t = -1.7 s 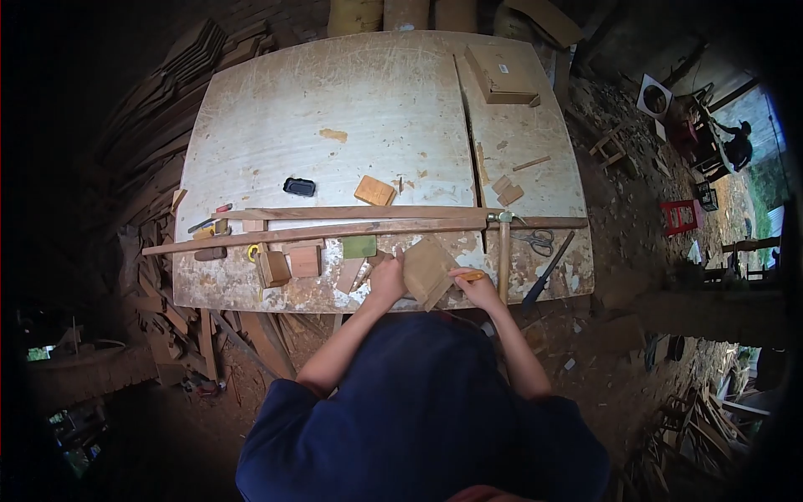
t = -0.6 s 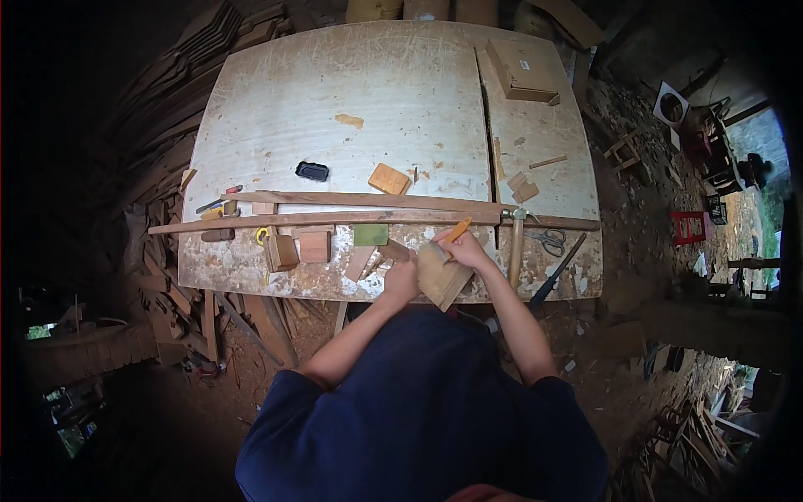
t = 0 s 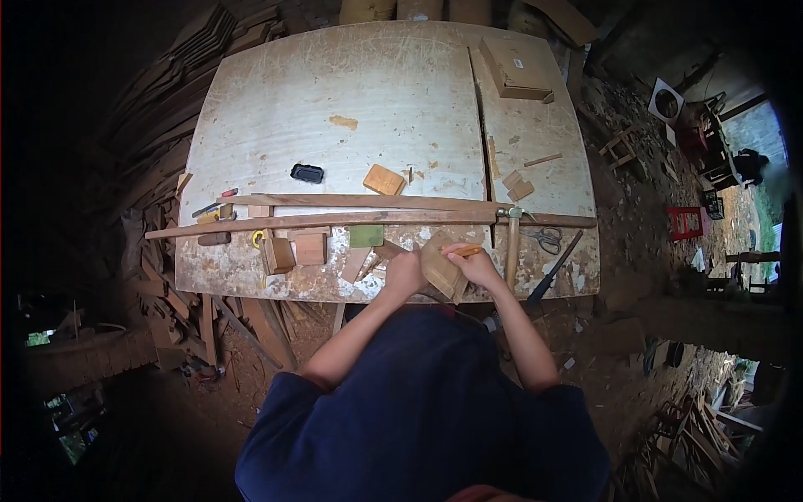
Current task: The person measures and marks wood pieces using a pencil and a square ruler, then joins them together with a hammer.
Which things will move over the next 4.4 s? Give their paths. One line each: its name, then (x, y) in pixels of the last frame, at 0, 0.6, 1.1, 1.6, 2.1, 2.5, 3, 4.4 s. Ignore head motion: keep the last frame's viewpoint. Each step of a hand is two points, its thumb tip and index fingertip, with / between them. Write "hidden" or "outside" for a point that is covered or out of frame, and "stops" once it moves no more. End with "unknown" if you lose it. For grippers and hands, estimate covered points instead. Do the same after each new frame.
small light wooden box: (443, 266) (441, 263) (443, 259) (441, 265) (441, 264) (440, 261) (417, 264) (418, 254)
orange-handled paintbrush: (462, 252) (475, 260) (462, 267) (453, 251) (467, 250) (452, 274) (449, 251) (457, 256)
left hand: (428, 272)/(416, 250) (424, 270)/(413, 239) (425, 268)/(415, 242) (426, 266)/(416, 247) (422, 269)/(414, 249) (422, 272)/(413, 244) (389, 265)/(387, 246) (376, 236)/(373, 249)
right hand: (451, 255)/(446, 254) (460, 260)/(456, 256) (443, 270)/(437, 267) (437, 255)/(431, 252) (455, 252)/(451, 250) (445, 271)/(440, 266) (450, 258)/(455, 249) (503, 272)/(518, 265)

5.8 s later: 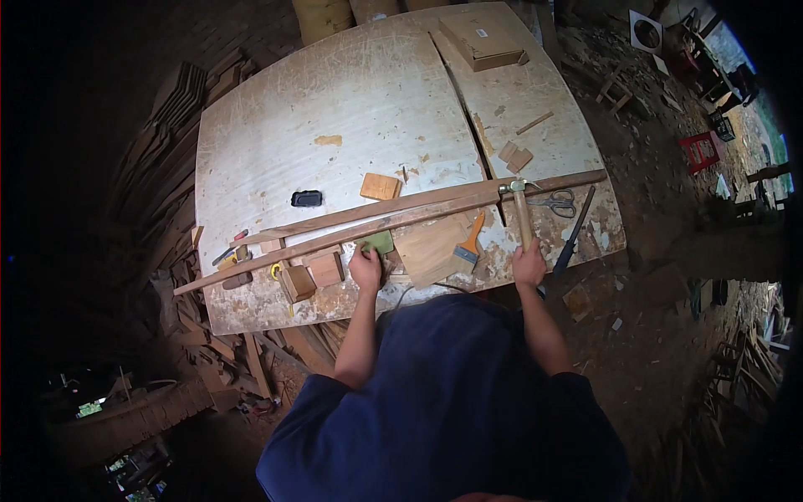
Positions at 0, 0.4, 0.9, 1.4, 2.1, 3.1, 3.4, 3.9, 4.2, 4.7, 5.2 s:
left hand: (373, 249)/(367, 244) (348, 252)/(343, 248) (349, 247)/(348, 250) (365, 256)/(362, 259) (386, 301)/(375, 294) (381, 302)/(375, 298) (407, 275)/(406, 275) (406, 265)/(405, 267) (406, 274)/(405, 277) (405, 260)/(406, 263) (421, 258)/(421, 262)

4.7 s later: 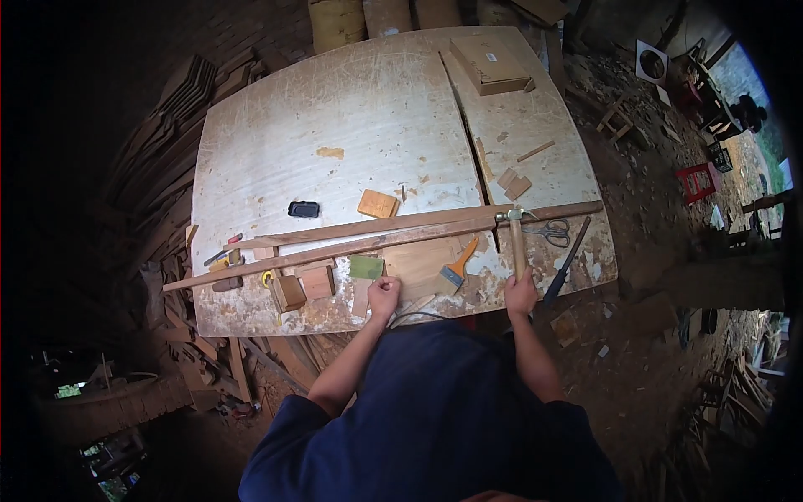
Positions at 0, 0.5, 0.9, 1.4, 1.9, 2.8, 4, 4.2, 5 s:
small light wooden box: (418, 269) (430, 267) (448, 264) stops
left hand: (398, 280)/(398, 282) (413, 279)/(413, 282) (419, 267)/(420, 268) (422, 308)/(419, 307) (425, 316)/(422, 313) (426, 312)/(426, 307) (435, 264)/(434, 262) (435, 258)/(433, 257) (441, 263)/(441, 260)

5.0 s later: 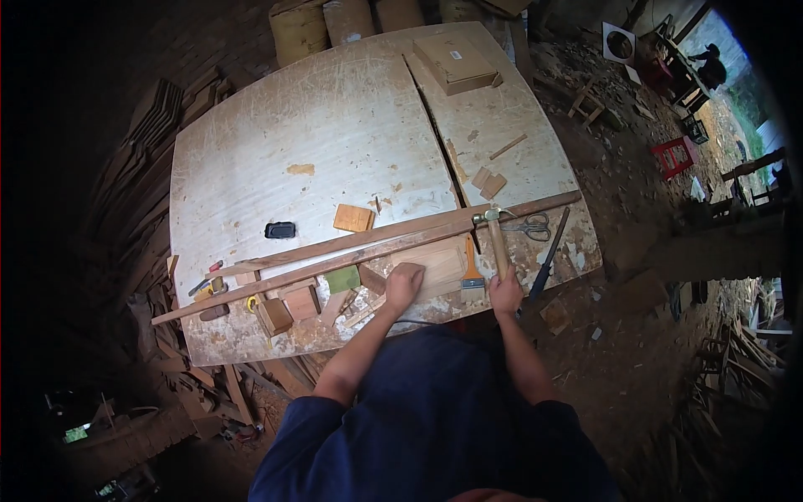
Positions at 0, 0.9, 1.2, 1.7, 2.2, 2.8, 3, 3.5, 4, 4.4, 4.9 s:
wooden-handled claw hammer: (498, 243) (495, 246) (510, 264) (452, 282) (447, 284) (443, 286) (445, 284) (451, 283) (450, 279) (447, 285) (449, 287)
left hand: (422, 272)/(422, 269) (420, 272)/(415, 249) (420, 272)/(416, 249) (420, 273)/(414, 249) (419, 274)/(412, 249) (419, 275)/(409, 249) (426, 281)/(408, 254) (428, 290)/(407, 260) unknown
right hand: (497, 276)/(508, 268) (487, 270)/(493, 268) (487, 274)/(489, 273) (450, 295)/(458, 291) (442, 297)/(449, 292) stops

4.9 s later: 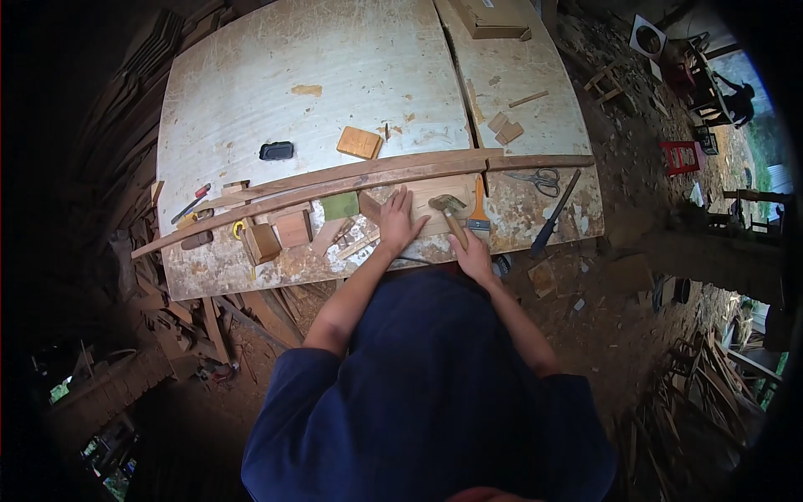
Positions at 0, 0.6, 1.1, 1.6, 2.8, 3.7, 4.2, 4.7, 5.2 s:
wooden-handled claw hammer: (455, 225) (461, 217) (463, 217) (464, 216) (465, 216) (458, 223) (463, 221) (464, 223) (472, 218)
left hand: (427, 218)/(410, 191) (419, 206)/(415, 204) (415, 192)/(408, 189) (419, 184)/(413, 189) (436, 208)/(436, 204) (435, 208)/(430, 181) stops
right hand: (451, 236)/(458, 235) (458, 230)/(463, 229) (460, 229)/(464, 226) (462, 228)/(466, 225) (462, 228)/(465, 225) (458, 238)/(467, 232) (461, 234)/(469, 230) (460, 236)/(469, 227) (469, 232)/(475, 226)

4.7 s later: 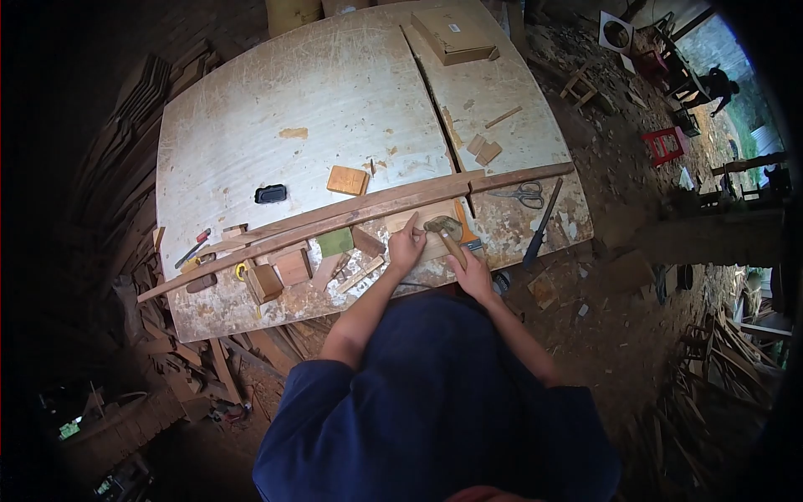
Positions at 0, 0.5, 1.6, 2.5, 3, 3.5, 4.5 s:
wooden-handled claw hammer: (453, 246) (459, 240) (452, 244) (452, 229) (450, 228) (450, 227) (462, 223)
left hand: (423, 235)/(416, 212) (427, 239)/(417, 214) (424, 251)/(408, 221) (429, 245)/(405, 215) (420, 227)/(412, 222) (419, 233)/(413, 230) (416, 225)/(414, 225)
right hand: (450, 258)/(458, 249) (458, 253)/(464, 247) (453, 258)/(460, 250) (452, 242)/(457, 241) (448, 240)/(454, 238) (449, 239)/(456, 237) (464, 232)/(473, 232)

